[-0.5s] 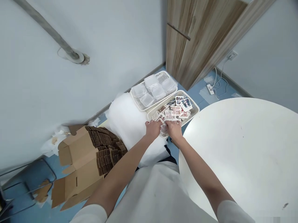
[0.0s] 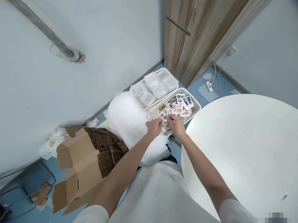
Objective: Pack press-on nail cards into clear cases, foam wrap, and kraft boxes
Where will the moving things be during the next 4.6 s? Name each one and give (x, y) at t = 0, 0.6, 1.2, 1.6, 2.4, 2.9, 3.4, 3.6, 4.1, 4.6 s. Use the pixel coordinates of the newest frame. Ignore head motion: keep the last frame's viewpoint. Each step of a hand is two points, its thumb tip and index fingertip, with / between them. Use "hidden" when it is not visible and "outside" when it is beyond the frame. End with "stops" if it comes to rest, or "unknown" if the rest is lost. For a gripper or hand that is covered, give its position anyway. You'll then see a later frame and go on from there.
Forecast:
card of pink press-on nails: (165, 122) (180, 156) (229, 211) (249, 219) (243, 218) (246, 216) (241, 214) (245, 217) (237, 215) (215, 178)
left hand: (160, 124)/(162, 125) (174, 157)/(174, 156) (223, 205)/(220, 203) (241, 218)/(237, 215) (250, 217)/(243, 211) (246, 214)/(239, 207) (244, 215)/(237, 209) (247, 219)/(240, 211) outside/(236, 203) (206, 181)/(215, 169)
right hand: (170, 120)/(168, 117) (192, 170)/(187, 161) outside/(232, 220) outside outside/(255, 217) outside/(257, 221) outside/(258, 217) outside/(260, 220) outside/(248, 216) (218, 192)/(225, 178)

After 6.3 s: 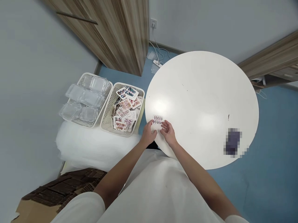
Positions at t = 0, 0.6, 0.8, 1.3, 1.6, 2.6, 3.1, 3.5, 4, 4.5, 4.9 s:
clear hinged plastic case: hidden hidden hidden hidden hidden (65, 112) (64, 112) (96, 135) (163, 163) (203, 156) (211, 149)
left hand: (155, 131)/(154, 120) (157, 143)/(154, 134) (159, 151)/(156, 143) (139, 176)/(135, 165) (118, 184)/(112, 166) unknown
right hand: (161, 130)/(165, 120) (171, 142)/(173, 131) (175, 147)/(175, 136) (162, 156)/(160, 148) (131, 169)/(130, 160) (76, 117)/(72, 109) (78, 119)/(77, 114) (102, 142)/(102, 136) (176, 167)/(176, 155) (212, 160)/(211, 152) (219, 152)/(218, 143)

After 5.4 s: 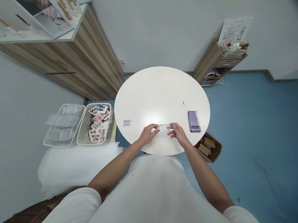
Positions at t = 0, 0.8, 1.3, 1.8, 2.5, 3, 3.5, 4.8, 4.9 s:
left hand: (159, 131)/(160, 129) (155, 131)/(157, 132) (160, 142)/(156, 123) (166, 138)/(162, 121) (167, 140)/(163, 123) (163, 135)/(161, 128) (161, 136)/(159, 131) stops
right hand: (173, 125)/(170, 125) (166, 140)/(166, 125) (169, 139)/(168, 127) (170, 138)/(170, 127) (171, 138)/(171, 128) (174, 127)/(171, 124) (173, 123)/(170, 122) (170, 136)/(167, 133) (169, 135)/(167, 132)

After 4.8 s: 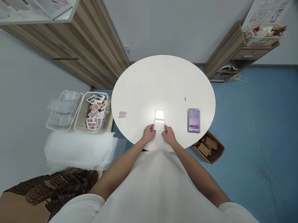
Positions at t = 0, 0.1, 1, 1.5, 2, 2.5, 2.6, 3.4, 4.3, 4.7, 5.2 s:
card of pink press-on nails: (122, 115) (122, 115) (122, 115) (123, 115) (123, 116) (138, 120) (144, 123) (159, 124) (158, 125) (154, 129) (153, 133)
clear hinged plastic case: (160, 121) (160, 121) (160, 119) (160, 119) (160, 119) (160, 119) (160, 119) (160, 119) (159, 121) (155, 126) (154, 127)
left hand: (155, 131)/(155, 125) (155, 130)/(155, 124) (128, 126)/(128, 121) (122, 121)/(120, 111) (122, 121)/(121, 113) (134, 125)/(136, 115) (140, 128)/(143, 118) (155, 129)/(157, 120) (156, 129)/(154, 121) (152, 127)/(150, 125) (148, 130)/(149, 127)
right hand: (165, 133)/(162, 130) (164, 132)/(162, 129) (146, 128)/(147, 121) (127, 120)/(127, 112) (128, 121)/(128, 112) (142, 126)/(143, 115) (148, 129)/(149, 118) (162, 129)/(163, 120) (162, 130)/(165, 120) (158, 133)/(160, 124) (162, 132)/(162, 126)

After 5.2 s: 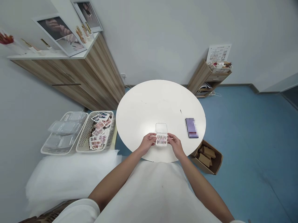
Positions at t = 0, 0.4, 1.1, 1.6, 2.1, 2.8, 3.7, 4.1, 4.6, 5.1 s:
card of pink press-on nails: (162, 140) (161, 143) (161, 143) (165, 140) (175, 137) (172, 136) (129, 131) (126, 127) (125, 125) (125, 124)
clear hinged plastic case: (162, 135) (162, 137) (161, 142) (165, 140) (174, 136) (172, 136) (129, 131) (126, 127) (125, 125) (125, 124)
left hand: (157, 138)/(157, 136) (156, 140)/(157, 138) (155, 141)/(158, 141) (160, 138)/(162, 136) (168, 135)/(170, 135) (172, 140)/(170, 139) (130, 137)/(125, 130) (126, 134)/(121, 127) stops
right hand: (169, 138)/(168, 134) (166, 134)/(164, 130) (167, 140)/(163, 136) (173, 137)/(169, 131) (180, 140)/(178, 135) (176, 139)/(175, 135) (133, 136)/(135, 128) (127, 132)/(131, 125) (126, 131)/(130, 123) (128, 132)/(133, 124)

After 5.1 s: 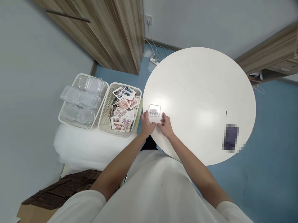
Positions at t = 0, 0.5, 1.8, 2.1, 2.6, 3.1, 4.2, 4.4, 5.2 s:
white foam wrap sheet: (98, 149) (98, 149) (98, 149) (98, 149) (98, 149) (103, 150) (106, 150) (105, 150) (123, 153)
left hand: (154, 123)/(147, 111) (158, 140)/(151, 131) (136, 180)/(132, 170) (122, 166)/(119, 158) (110, 151)/(111, 148) (108, 150)/(111, 147) (110, 153)/(114, 151) (110, 153)/(114, 150) (129, 162)/(120, 159)
right hand: (158, 124)/(163, 113) (176, 140)/(176, 129) (140, 167)/(138, 160) (127, 156)/(124, 146) (116, 149)/(113, 140) (117, 155)/(108, 156) (110, 146)/(108, 140) (108, 149)/(104, 138) (137, 157)/(135, 150)

